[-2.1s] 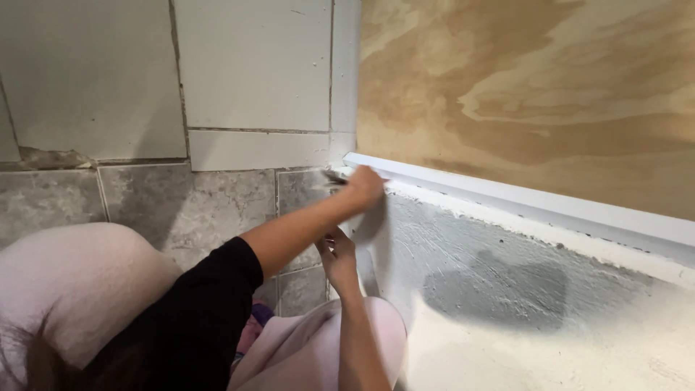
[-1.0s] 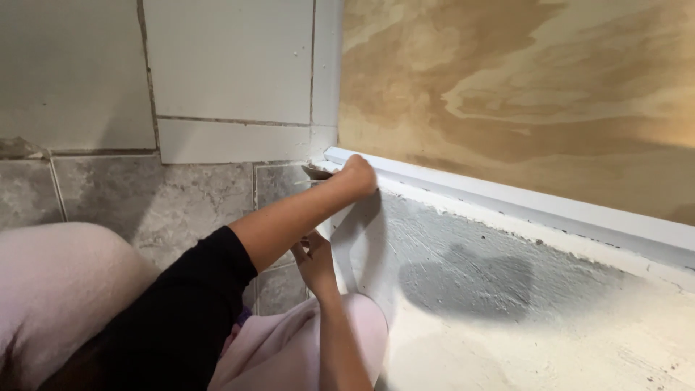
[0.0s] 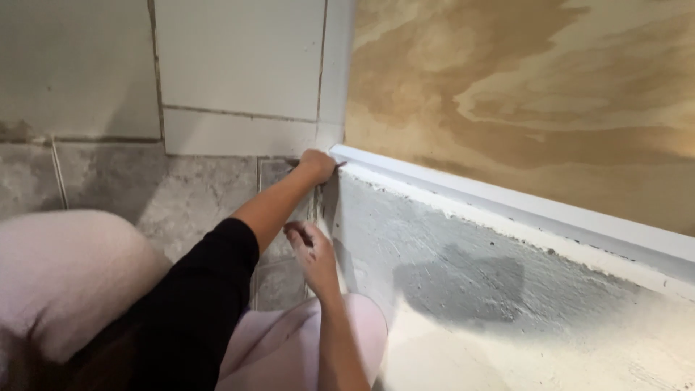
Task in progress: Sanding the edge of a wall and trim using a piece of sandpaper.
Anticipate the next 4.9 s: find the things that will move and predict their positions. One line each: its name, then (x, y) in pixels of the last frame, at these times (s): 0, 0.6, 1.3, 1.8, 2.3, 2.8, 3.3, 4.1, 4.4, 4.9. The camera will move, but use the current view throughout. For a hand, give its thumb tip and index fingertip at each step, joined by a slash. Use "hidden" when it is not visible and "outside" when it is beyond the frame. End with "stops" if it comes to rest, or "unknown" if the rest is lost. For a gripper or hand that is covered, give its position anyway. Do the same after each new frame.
dark red sandpaper: (338, 165) (420, 197) outside (508, 242) (370, 185) (341, 169) (299, 156) (297, 214) (283, 239) (294, 248)
left hand: (328, 174)/(330, 171) (405, 204)/(399, 199) (663, 335)/(644, 315) (477, 261)/(472, 246) (340, 190)/(358, 188) (321, 185)/(328, 178) (300, 136)/(304, 132) (309, 206)/(318, 211) (324, 185)/(318, 179) (342, 161)/(329, 156)
right hand: (292, 234)/(288, 229) (290, 244)/(292, 238) (281, 242)/(287, 230) (279, 246)/(287, 228) (275, 248)/(273, 242) (275, 247)/(274, 238) (284, 242)/(281, 236) (309, 230)/(339, 212) (306, 245)/(319, 231) (294, 249)/(305, 235)

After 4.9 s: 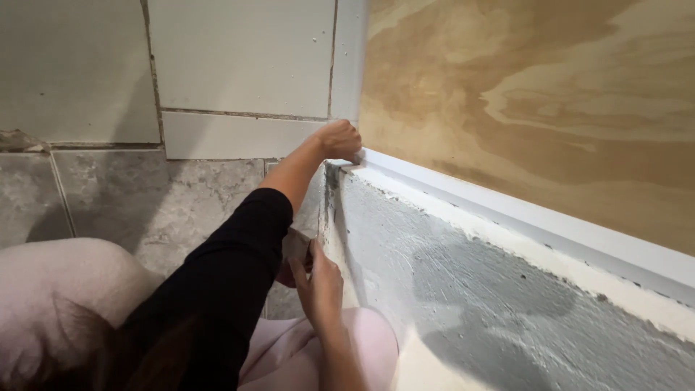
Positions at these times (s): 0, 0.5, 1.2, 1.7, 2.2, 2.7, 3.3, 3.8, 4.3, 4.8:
dark red sandpaper: (295, 256) (298, 253) (287, 252) (275, 250) (269, 247) (288, 236) (358, 234) (448, 235) (523, 273) (552, 287)
left hand: (354, 156)/(340, 150) (347, 147)/(341, 149) (357, 164)/(350, 148) (385, 178)/(372, 154) (424, 159)/(419, 148) (424, 133)/(388, 126) (341, 239)/(386, 231) (419, 253)/(468, 241) (472, 290)/(526, 275) (495, 296)/(565, 292)
right hand: (295, 258)/(308, 242) (297, 262)/(308, 241) (291, 254)/(305, 238) (290, 255)/(304, 245) (295, 256)/(305, 242) (319, 246)/(324, 239) (377, 251)/(372, 234) (317, 236)/(331, 218) stops

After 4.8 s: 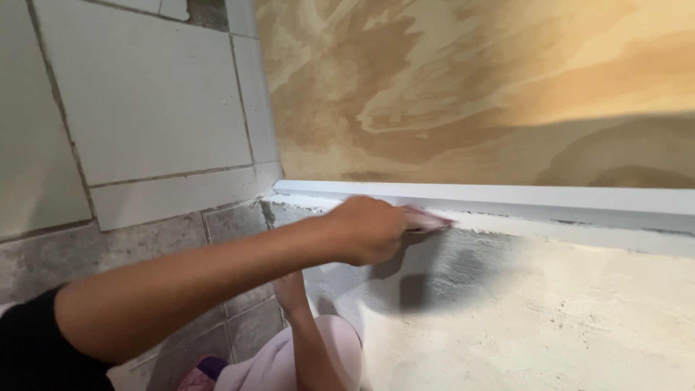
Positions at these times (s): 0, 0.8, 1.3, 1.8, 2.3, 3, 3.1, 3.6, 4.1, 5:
dark red sandpaper: (421, 222) (338, 205) (318, 200) (194, 134) (166, 125) (201, 125) (191, 122) (188, 131) (188, 129) (510, 227)
left hand: (389, 238)/(432, 224) (312, 216)/(339, 206) (306, 206)/(324, 200) (245, 155)/(247, 150) (213, 118)/(211, 112) (182, 130)/(190, 123) (182, 129)/(196, 122) (182, 113)/(196, 114) (157, 100)/(175, 95) (461, 230)/(519, 214)
right hand: (269, 255)/(275, 239) (256, 259)/(249, 258) (254, 260)/(249, 259) (303, 257)/(310, 242) (315, 225)/(338, 202) (282, 237)/(299, 240) (382, 245)/(406, 228) (429, 258)/(455, 242) (425, 232)/(469, 217) (266, 298)/(272, 281)

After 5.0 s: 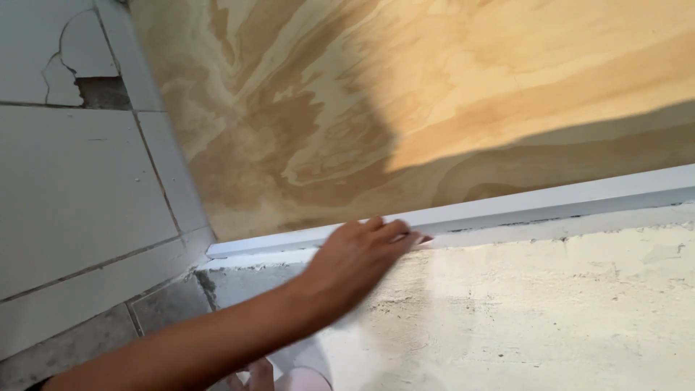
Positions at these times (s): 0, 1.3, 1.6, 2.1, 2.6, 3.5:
dark red sandpaper: (417, 238) (348, 250) (340, 300) (333, 285) (325, 275) (314, 287)
left hand: (386, 249)/(420, 227) (340, 247)/(358, 228) (336, 295)/(337, 280) (325, 285)/(297, 227) (342, 297)/(312, 232) (302, 299)/(302, 278)
right hand: (226, 368)/(228, 348) (283, 349)/(302, 332) (317, 313)/(371, 268) (324, 284)/(338, 269) (318, 287)/(331, 266) (314, 298)/(328, 294)

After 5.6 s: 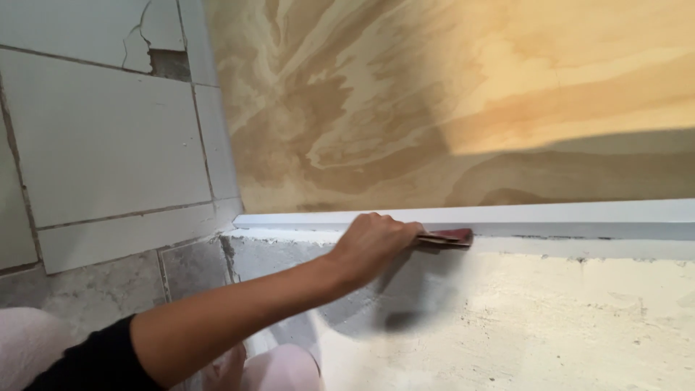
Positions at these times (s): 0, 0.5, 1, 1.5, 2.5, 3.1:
dark red sandpaper: (439, 239) (426, 217) (398, 243) (472, 261) (355, 258) (233, 219)
left hand: (411, 246)/(409, 241) (385, 224)/(384, 226) (367, 245)/(360, 250) (429, 255)/(433, 252) (329, 260)/(346, 247) (223, 227)/(228, 211)

